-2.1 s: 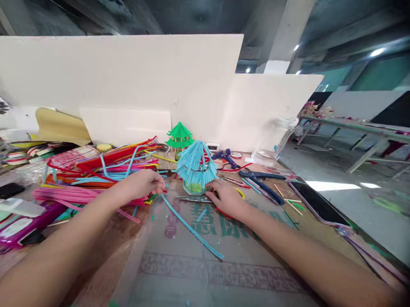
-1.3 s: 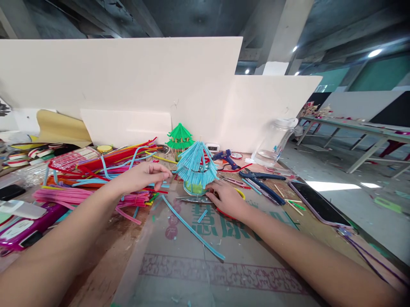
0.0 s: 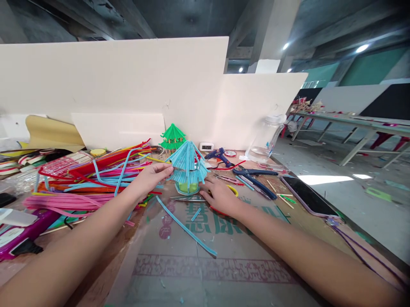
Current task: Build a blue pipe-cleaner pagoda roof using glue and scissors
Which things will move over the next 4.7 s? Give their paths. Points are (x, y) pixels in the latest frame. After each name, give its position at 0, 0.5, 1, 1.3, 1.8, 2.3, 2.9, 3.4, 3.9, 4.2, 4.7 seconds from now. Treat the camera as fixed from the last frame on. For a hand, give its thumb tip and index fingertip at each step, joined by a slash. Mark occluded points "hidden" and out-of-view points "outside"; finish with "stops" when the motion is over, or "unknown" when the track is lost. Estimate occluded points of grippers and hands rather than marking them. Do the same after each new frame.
blue pipe-cleaner pagoda: (188, 167) (202, 160) (205, 156) (201, 161) (206, 160) (205, 159) (201, 160) (200, 161) stops
left hand: (175, 168)/(175, 169) (185, 178)/(181, 185) (198, 176)/(194, 169) (193, 177)/(189, 177) (196, 177)/(198, 176) (193, 175)/(194, 175) (190, 173)/(190, 175) (189, 173)/(190, 175) (187, 176)/(190, 177) (186, 176)/(189, 174) (187, 175)/(190, 173)
right hand: (202, 192)/(199, 189) (214, 173)/(212, 179) (212, 171)/(211, 178) (209, 179)/(206, 183) (215, 170)/(215, 178) (214, 169)/(214, 177) (210, 172)/(209, 178) (210, 174)/(210, 180) (211, 176)/(210, 179) (207, 176)/(208, 181) (206, 177)/(206, 183)

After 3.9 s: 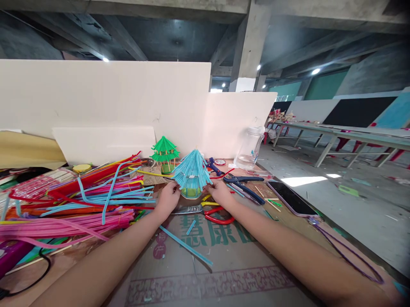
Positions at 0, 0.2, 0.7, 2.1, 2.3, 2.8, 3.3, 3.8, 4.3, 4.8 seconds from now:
red and yellow handled scissors: (202, 210) (202, 210) (202, 210) (225, 205) (230, 199) (220, 199) (217, 193) (221, 192) stops
left hand: (180, 188)/(183, 188) (178, 187)/(182, 186) (179, 186)/(182, 184) (171, 189)/(176, 188) (171, 189)/(176, 189) (171, 188)/(177, 188) (174, 187)/(179, 183) stops
right hand: (203, 186)/(202, 189) (199, 187)/(201, 191) (199, 188)/(199, 193) (234, 219)/(222, 205) (238, 214)/(232, 205) (229, 211)/(226, 205) (233, 202)/(230, 205) (232, 192)/(234, 205) (230, 191)/(229, 201) (228, 192)/(228, 200)

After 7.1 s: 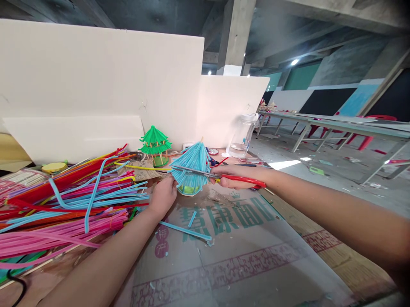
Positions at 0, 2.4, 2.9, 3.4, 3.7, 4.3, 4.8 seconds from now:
red and yellow handled scissors: (218, 177) hidden (211, 176) (211, 175) (211, 175) (210, 196) (201, 204)
left hand: (173, 185)/(176, 185) (172, 169)/(175, 157) (173, 169)/(177, 158) (176, 169)/(174, 157) (176, 170)/(174, 157) (174, 163)/(172, 163) (176, 168)/(172, 173)

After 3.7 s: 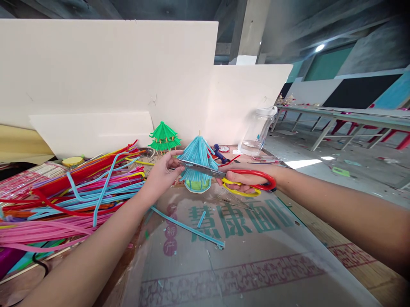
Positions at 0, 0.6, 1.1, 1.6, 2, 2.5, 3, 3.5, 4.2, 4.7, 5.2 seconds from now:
blue pipe-cleaner pagoda: (197, 164) (199, 165) (199, 165) (197, 164) (198, 165) (199, 166) (193, 171) (192, 171) (192, 169) (192, 170) (197, 169)
red and yellow handled scissors: (224, 175) (222, 196) (212, 204) stops
left hand: (185, 167)/(184, 154) (184, 161)/(181, 160) (185, 165)/(182, 171) (192, 166)/(184, 181) (200, 167)/(193, 182) (194, 168)/(186, 179) (185, 160)/(183, 159) (184, 157)/(182, 151) (180, 156)/(179, 152) (187, 163)/(188, 158) (189, 165)/(184, 149)
right hand: (226, 175)/(222, 187) (226, 208)/(215, 197) (216, 178)/(222, 182) (204, 159)/(204, 157) (205, 161)/(208, 160) (203, 163)/(210, 162) (193, 167)/(203, 169) (193, 168)/(203, 170) (201, 161)/(200, 162) (202, 162)/(201, 163) (208, 156)/(202, 155)

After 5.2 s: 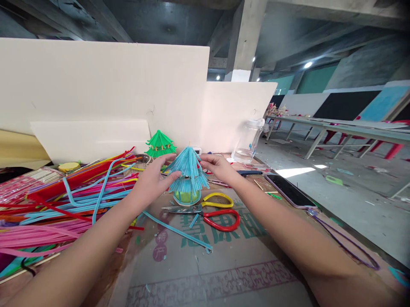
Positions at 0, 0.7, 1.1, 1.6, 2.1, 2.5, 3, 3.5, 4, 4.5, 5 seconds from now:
blue pipe-cleaner pagoda: (188, 176) (189, 177) (178, 171) (173, 169) (179, 174) stops
long blue pipe cleaner: (177, 232) (177, 232) (177, 232) (177, 232) (177, 232) (177, 232) (177, 232) (177, 232) (177, 232) (171, 230) (185, 194)
short blue pipe-cleaner piece: (193, 221) (193, 221) (193, 221) (193, 221) (193, 221) (193, 221) (193, 221) (193, 221) (189, 208) hidden hidden
left hand: (180, 171)/(176, 157) (190, 180)/(185, 158) (173, 170)/(173, 152) (161, 165)/(161, 149) (167, 168)/(169, 151) (168, 169)/(170, 153) (168, 169)/(170, 153) (157, 156)/(154, 144) (160, 161)/(159, 161) (160, 166)/(159, 171) (162, 162)/(162, 166)
right hand: (199, 164)/(194, 163) (195, 162)/(193, 154) (202, 159)/(194, 151) (189, 174)/(183, 161) (188, 167)/(188, 178) (186, 168)/(188, 177) (185, 168)/(189, 178) (202, 197)/(200, 198) (199, 207)/(194, 208) (172, 221)/(180, 216) (184, 197)/(185, 198)

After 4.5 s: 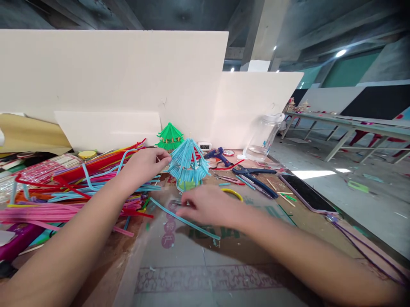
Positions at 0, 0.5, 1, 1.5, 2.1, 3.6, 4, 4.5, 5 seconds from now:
long blue pipe cleaner: (182, 220) (196, 187) (197, 197) (178, 199) (184, 201) (185, 203) (187, 206) stops
left hand: (171, 158)/(170, 162) (174, 153)/(173, 158) (190, 157)/(182, 167) (167, 160)/(159, 164) (167, 153)/(163, 157) (191, 146)/(189, 134) (194, 149)/(192, 136) (195, 152)/(194, 137) (195, 153)/(194, 138)
right hand: (181, 211)/(189, 208) (194, 190)/(195, 191) (191, 183)/(194, 186) (248, 176)/(248, 175) (230, 159)/(229, 161) (191, 175)/(189, 185) stops

